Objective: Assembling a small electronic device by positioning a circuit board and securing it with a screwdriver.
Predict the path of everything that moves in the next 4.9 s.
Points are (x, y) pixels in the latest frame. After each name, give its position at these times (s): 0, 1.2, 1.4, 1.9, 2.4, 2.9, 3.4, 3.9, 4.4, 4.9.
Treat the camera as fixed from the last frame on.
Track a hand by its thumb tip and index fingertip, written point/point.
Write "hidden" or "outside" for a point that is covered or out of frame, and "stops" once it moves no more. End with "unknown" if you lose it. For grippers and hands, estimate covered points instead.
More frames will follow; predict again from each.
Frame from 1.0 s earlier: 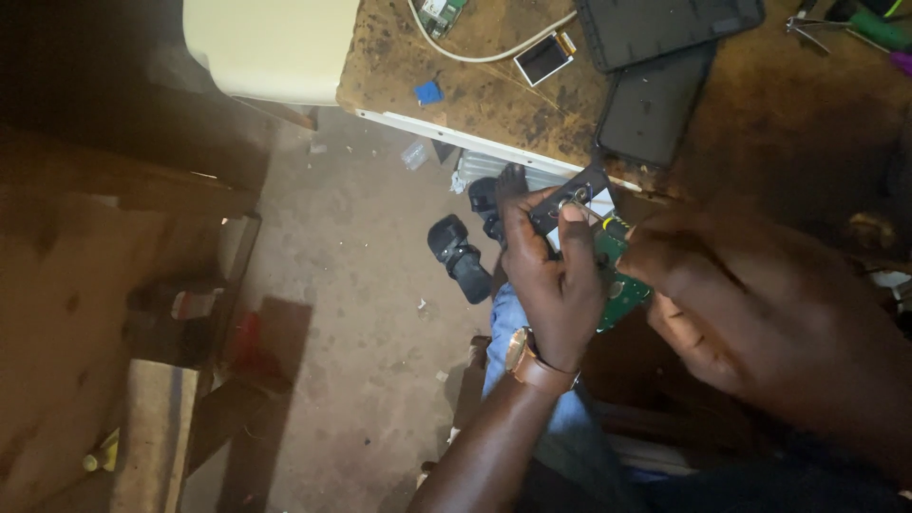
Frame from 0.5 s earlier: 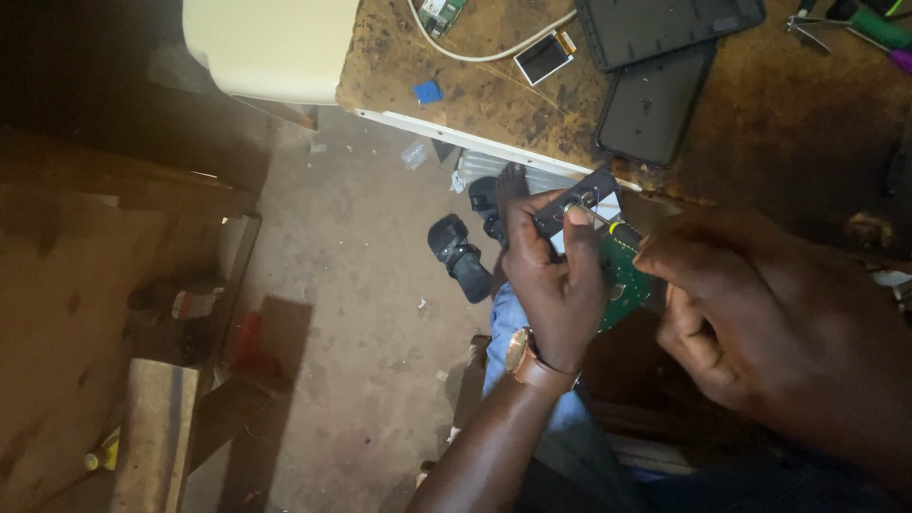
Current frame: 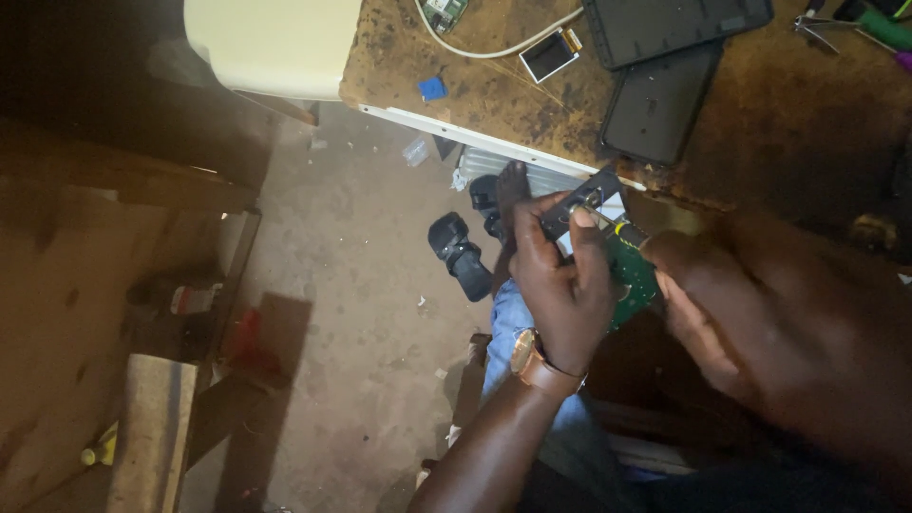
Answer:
open black device with green circuit board: (613, 252) (618, 260) (620, 263) (619, 261) (617, 261) (616, 257) (619, 256) (643, 276) stops
yellow and black screwdriver: (643, 242) (684, 248) (688, 244) (681, 243) (683, 242) (676, 246) (686, 243) (728, 189) (695, 193) (714, 196)
left hand: (579, 215)/(567, 206) (581, 218)/(575, 210) (584, 219)/(578, 213) (583, 219)/(580, 215) (581, 215)/(577, 211) (583, 215)/(577, 209) (585, 218)/(581, 208) (599, 221)/(611, 216) (613, 221)/(617, 210) (644, 223)/(639, 200)
right hand: (671, 289)/(649, 237) (665, 270)/(663, 209) (670, 254)/(681, 219) (670, 260)/(673, 222) (666, 258)/(671, 221) (666, 272)/(656, 214) (666, 263)/(682, 230) (700, 219)/(679, 178) (641, 220)/(651, 195) (656, 221)/(669, 196)

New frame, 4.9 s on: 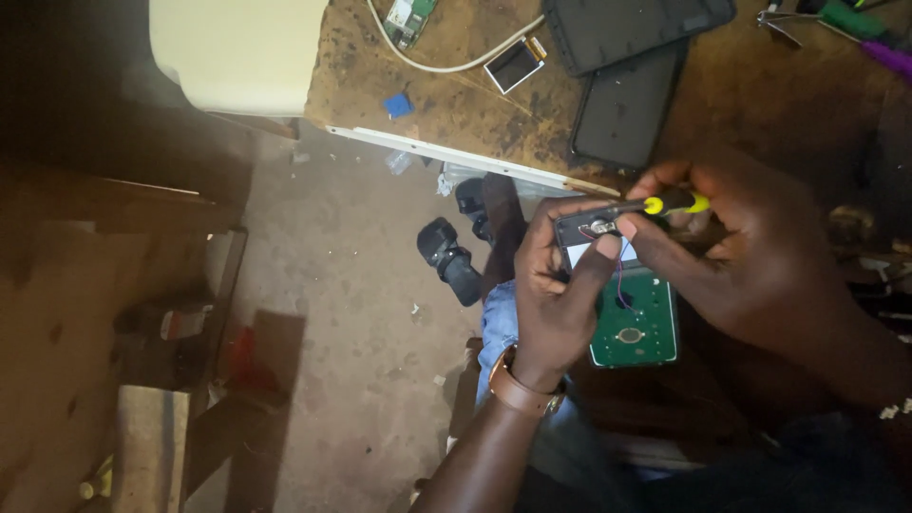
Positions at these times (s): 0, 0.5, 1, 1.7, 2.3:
open black device with green circuit board: (620, 284) (622, 278) (607, 274) (598, 267) (578, 286)
yellow and black screwdriver: (680, 202) (692, 200) (710, 279) (673, 267) (602, 297)
left hand: (611, 235)/(607, 209) (610, 235)/(606, 211) (593, 227)/(588, 205) (578, 220)/(576, 198) (549, 265)/(546, 249)
right hand: (625, 230)/(636, 204) (695, 229)/(689, 179) (706, 311)/(690, 260) (679, 291)/(675, 254) (628, 379)/(597, 310)

